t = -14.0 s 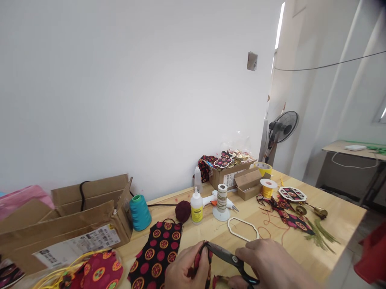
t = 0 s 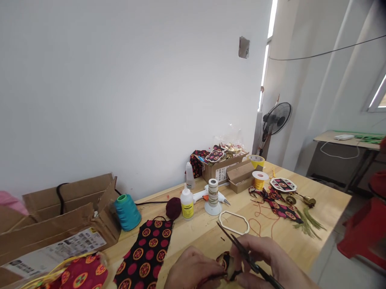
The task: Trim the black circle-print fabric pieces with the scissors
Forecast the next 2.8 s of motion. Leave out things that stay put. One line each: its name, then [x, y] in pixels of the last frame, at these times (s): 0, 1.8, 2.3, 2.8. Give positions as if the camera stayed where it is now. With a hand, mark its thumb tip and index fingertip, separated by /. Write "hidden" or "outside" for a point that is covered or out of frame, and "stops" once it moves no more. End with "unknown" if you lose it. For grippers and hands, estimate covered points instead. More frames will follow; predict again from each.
black-handled scissors: [246, 256] [239, 257] [255, 231] [222, 262]
small black circle-print fabric piece: [221, 268] hidden hidden [226, 274]
right hand: [240, 282]/[233, 270] [235, 265]/[219, 256] [234, 241]/[235, 238] [224, 284]/[219, 268]

